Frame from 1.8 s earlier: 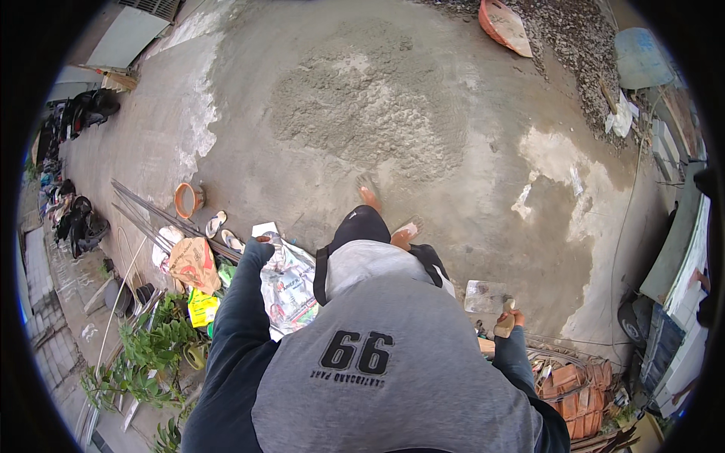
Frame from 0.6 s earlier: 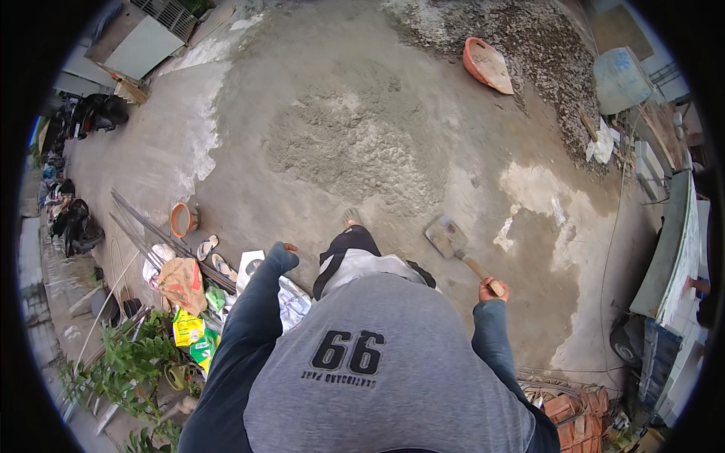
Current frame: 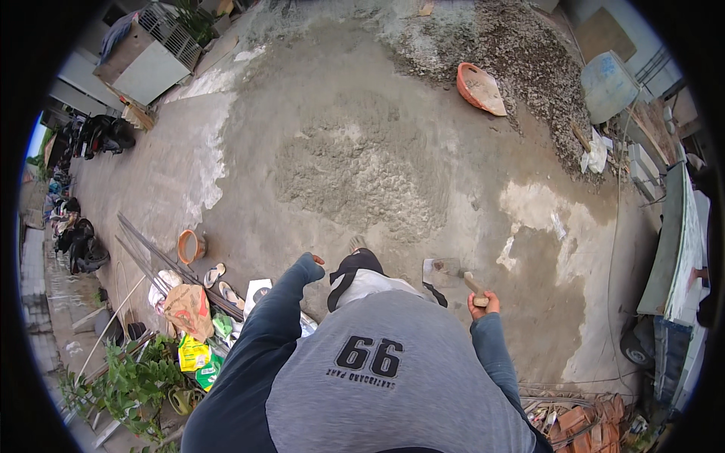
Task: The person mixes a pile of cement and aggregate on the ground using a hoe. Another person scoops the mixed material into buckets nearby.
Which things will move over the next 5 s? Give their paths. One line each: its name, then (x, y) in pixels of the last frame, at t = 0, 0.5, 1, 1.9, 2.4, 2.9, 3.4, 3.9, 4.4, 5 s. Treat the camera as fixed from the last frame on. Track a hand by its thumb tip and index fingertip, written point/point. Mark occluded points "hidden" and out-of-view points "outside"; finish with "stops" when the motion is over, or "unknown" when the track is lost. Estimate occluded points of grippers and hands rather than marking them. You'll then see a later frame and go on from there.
left hand: (319, 270)/(322, 266) (333, 267)/(335, 262) (348, 261)/(335, 265) (306, 195)/(313, 163) outside outside unknown
right hand: (486, 292)/(485, 290) (481, 323)/(483, 321) (471, 322)/(475, 316) (466, 332)/(471, 327) (459, 317)/(465, 315) (459, 321)/(462, 321) (450, 309)/(456, 305) (455, 311)/(460, 308) (454, 315)/(459, 313) (446, 310)/(450, 309)

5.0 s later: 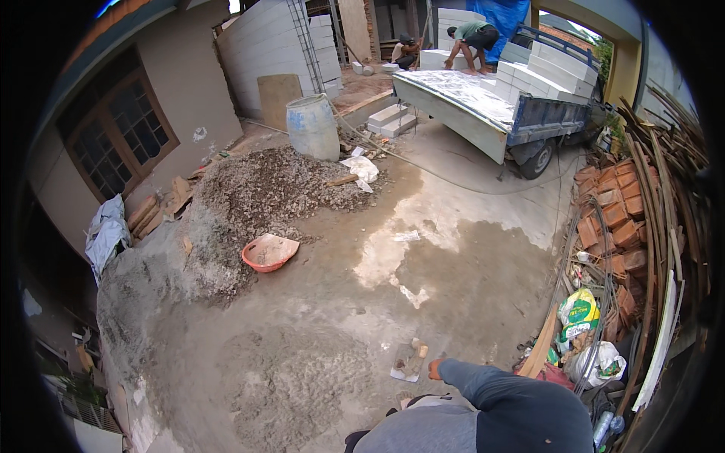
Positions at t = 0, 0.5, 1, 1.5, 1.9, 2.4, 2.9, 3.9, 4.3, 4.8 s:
right hand: (430, 376)/(432, 371) (407, 377)/(406, 371) (359, 399)/(353, 395) (289, 430)/(285, 427) (287, 434)/(286, 430) outside outside outside stops

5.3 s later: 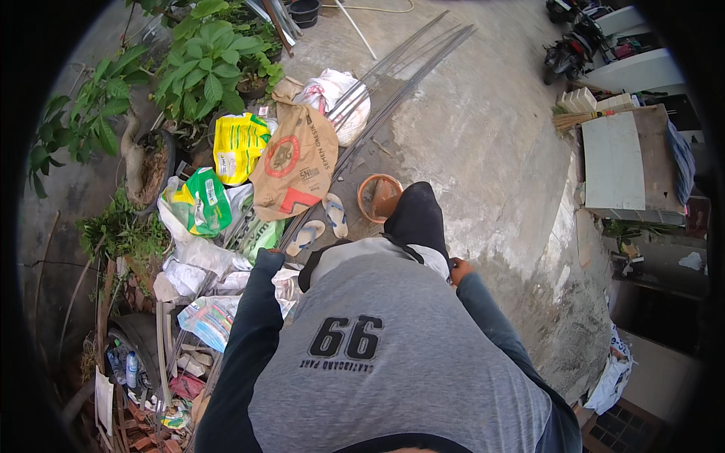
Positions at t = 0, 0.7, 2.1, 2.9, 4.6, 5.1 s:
left hand: (284, 260)/(281, 262) (281, 261)/(279, 264) (357, 274)/(355, 278) (357, 293)/(357, 297) (391, 298)/(391, 304) (448, 344)/(447, 345)
right hand: (449, 266)/(447, 262) (441, 257)/(445, 250) (494, 215)/(491, 212) (490, 199)/(486, 195) (486, 195)/(482, 192) (456, 179)/(446, 174)

